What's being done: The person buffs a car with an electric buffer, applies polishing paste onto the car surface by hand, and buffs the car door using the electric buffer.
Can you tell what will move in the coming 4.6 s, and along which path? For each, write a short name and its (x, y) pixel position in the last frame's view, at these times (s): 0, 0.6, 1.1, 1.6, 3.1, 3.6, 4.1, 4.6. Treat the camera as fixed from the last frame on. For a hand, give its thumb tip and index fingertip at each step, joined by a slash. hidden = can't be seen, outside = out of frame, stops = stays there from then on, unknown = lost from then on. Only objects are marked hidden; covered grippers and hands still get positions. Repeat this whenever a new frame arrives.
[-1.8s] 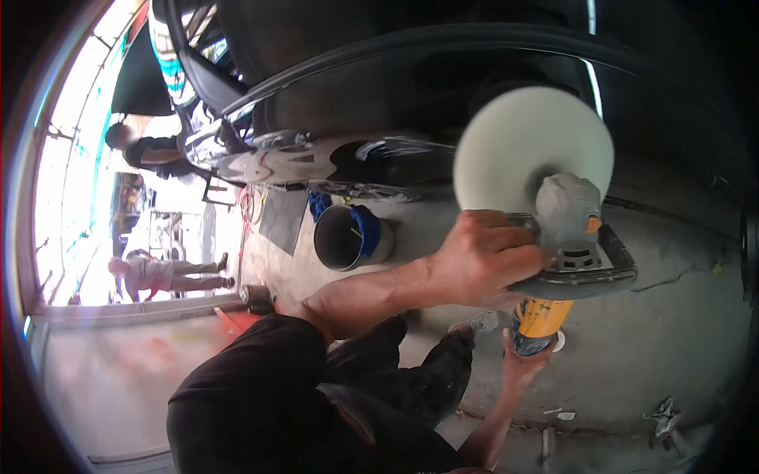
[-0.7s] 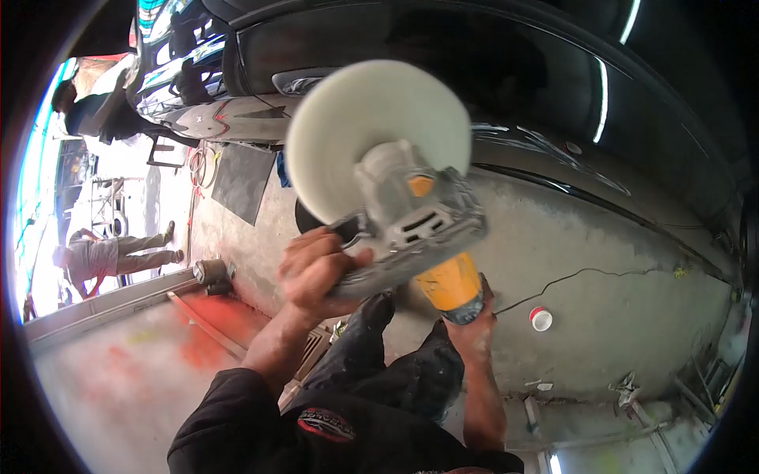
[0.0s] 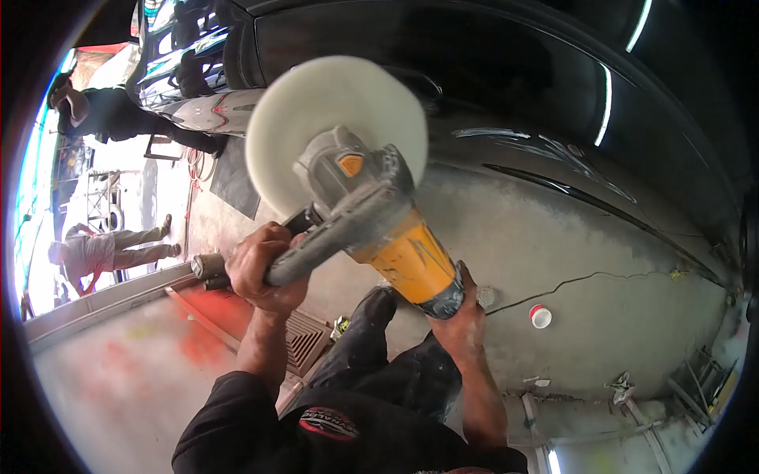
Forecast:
yellow electric buffer with wool pad: (362, 196) (464, 223) (500, 231) (469, 221) (481, 205) (569, 263) (465, 226) (519, 245)
left hand: (305, 232)/(286, 250) (443, 265)/(422, 272) (492, 276)/(469, 289) (428, 267)/(414, 265) (446, 264)/(442, 265) (560, 284)/(564, 286) (412, 248)/(403, 257) (470, 256)/(451, 258)
right hand: (429, 304)/(464, 266) (464, 324)/(506, 299) (477, 331)/(514, 312) (450, 303)/(485, 294) (468, 255)/(502, 246) (518, 271)/(546, 275) (475, 266)/(507, 254) (527, 297)/(559, 298)

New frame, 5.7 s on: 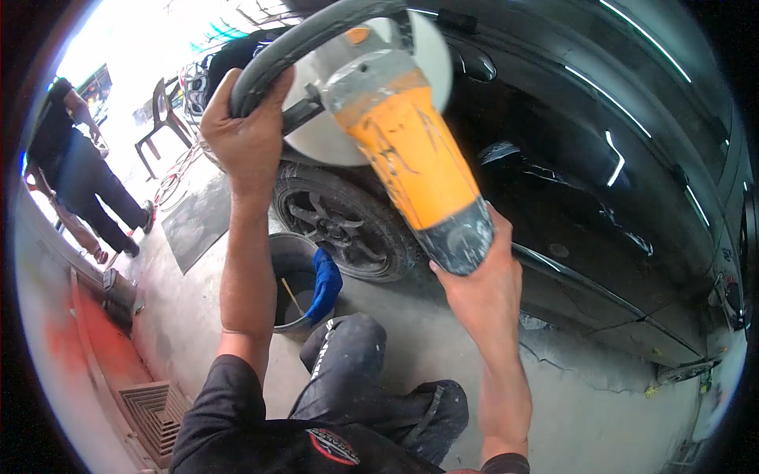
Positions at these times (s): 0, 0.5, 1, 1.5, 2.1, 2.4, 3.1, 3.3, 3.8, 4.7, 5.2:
yellow electric buffer with wool pad: (382, 113) (426, 137) (320, 83) (461, 147) (415, 114) (499, 192) (473, 190) (460, 184) (566, 177) (605, 97) (583, 220)
left hand: (279, 76)/(273, 67) (343, 121)/(318, 112) (254, 61)/(243, 50) (380, 90)/(368, 71) (327, 44)/(313, 38) (429, 160)/(421, 128) (407, 186)/(378, 192) (389, 185)/(362, 190) (521, 186)/(484, 196) (510, 67)/(505, 86) (514, 222)/(503, 229)
right hand: (440, 265)/(485, 212) (456, 301)/(502, 260) (409, 229)/(442, 175) (451, 308)/(509, 269) (436, 268)/(488, 221) (475, 333)/(529, 300) (504, 351)/(553, 304) (495, 341)/(543, 297) (608, 359)/(655, 294) (672, 292)/(718, 241) (628, 371)/(670, 329)

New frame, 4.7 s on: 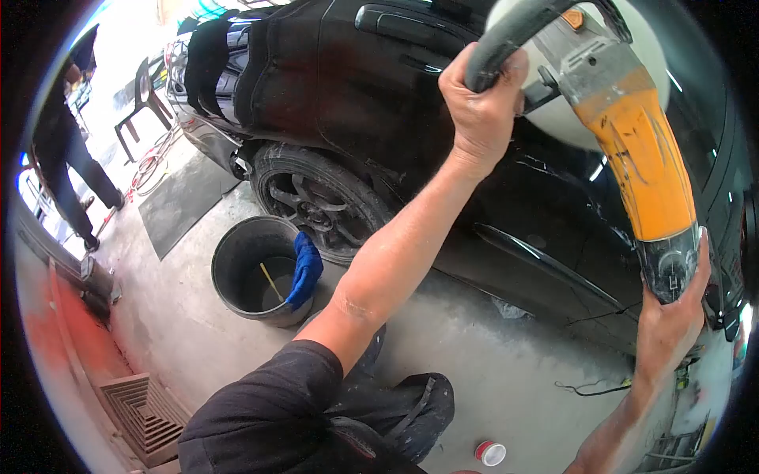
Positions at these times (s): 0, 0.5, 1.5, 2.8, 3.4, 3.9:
yellow electric buffer with wool pad: (607, 95) (575, 208) (364, 95) (492, 234) (487, 270) (476, 301)
left hand: (523, 58)/(515, 75) (512, 205)/(499, 212) (261, 75)/(261, 101) (449, 207)/(435, 200) (452, 282)/(449, 277) (459, 300)/(447, 294)
right hand: (658, 279)/(703, 233) (615, 355)/(656, 314) (453, 228)/(484, 165) (474, 343)/(522, 316) (446, 361)/(486, 346) (444, 387)/(483, 370)

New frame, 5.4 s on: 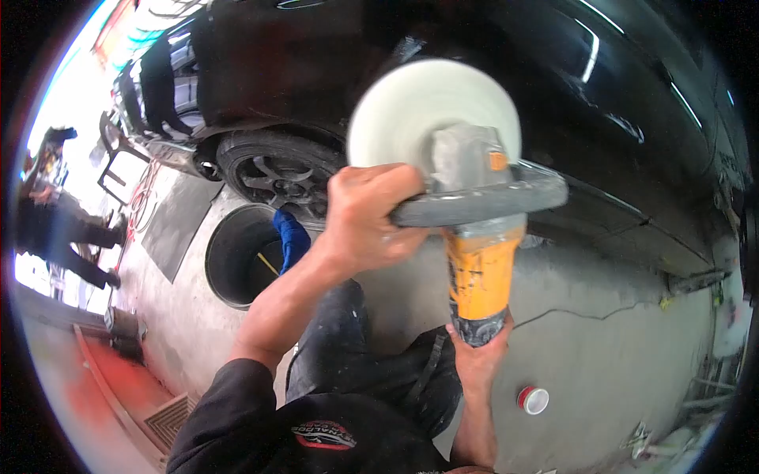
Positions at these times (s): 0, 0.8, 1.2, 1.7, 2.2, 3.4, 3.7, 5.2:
yellow electric buffer with wool pad: (474, 201) (302, 121) (288, 82) outside (291, 12) hidden hidden hidden
left hand: (422, 209)/(409, 202) (216, 142)/(190, 139) (146, 69)/(159, 97) outside/(151, 11) outside unknown
right hand: (451, 328)/(501, 303) (385, 262)/(429, 208) (375, 294)/(459, 214) (248, 298)/(456, 123) (273, 273)/(454, 137) outside outside unknown

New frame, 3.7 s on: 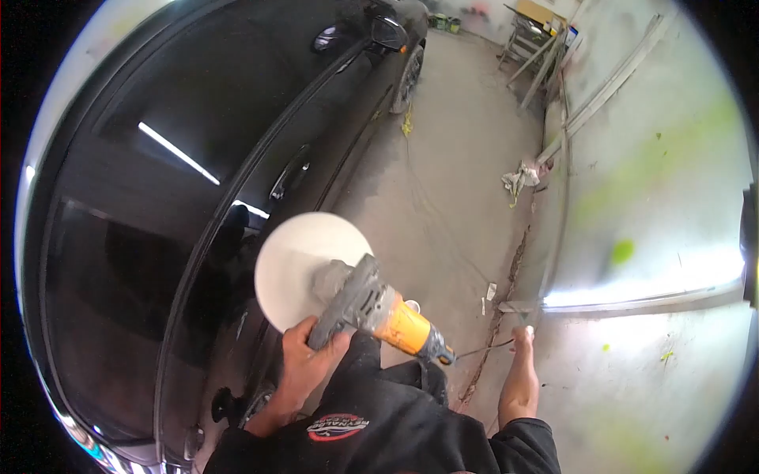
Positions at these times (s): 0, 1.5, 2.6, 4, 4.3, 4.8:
yellow electric buffer with wool pad: (368, 306) (538, 62) (493, 55) (484, 84) (502, 76) (532, 118)
yellow extension cord: (407, 123) (407, 123) (407, 123) (476, 73) (477, 54) (479, 67)
left hand: (345, 336)/(333, 334) (528, 54)/(522, 56) (496, 52)/(494, 53) (483, 82)/(486, 86) (499, 71)/(501, 79) (523, 109)/(526, 118)
right hand: (512, 335)/(516, 334) (664, 74)/(670, 79) (513, 81)/(512, 81) (551, 123)/(551, 121) (517, 97)/(519, 97) (504, 100)/(506, 100)

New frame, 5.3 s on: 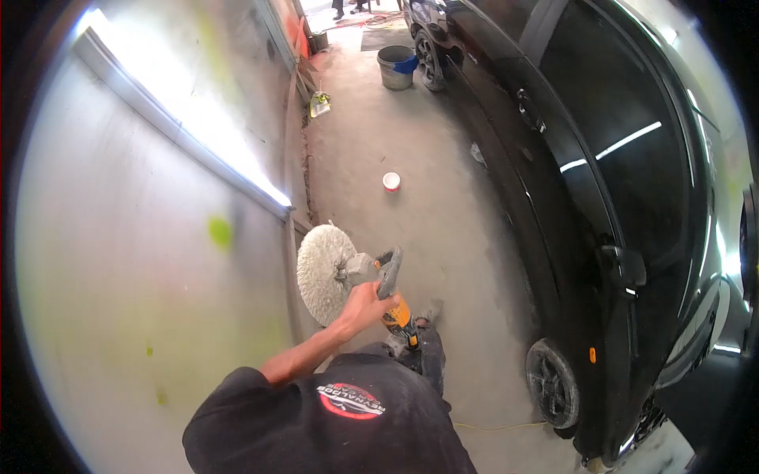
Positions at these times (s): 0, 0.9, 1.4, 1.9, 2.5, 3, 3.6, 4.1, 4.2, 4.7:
yellow electric buffer with wool pad: (370, 284) (363, 78) (387, 5) (400, 21) (433, 13) (421, 44) (415, 83) stops
left hand: (396, 300)/(390, 296) (375, 81)/(372, 89) (390, 4)/(385, 8) (396, 19)/(388, 21) (431, 11)/(427, 12) (418, 44)/(420, 48) (412, 74)/(409, 72) stops
right hand: (453, 412)/(451, 417) (421, 153)/(419, 162) (426, 60)/(418, 79) (421, 95)/(414, 108) (413, 109)/(398, 116) (343, 121)/(343, 126) (384, 210)/(392, 214) (394, 212)/(391, 222) (398, 208)/(394, 218) (397, 202)/(397, 213)

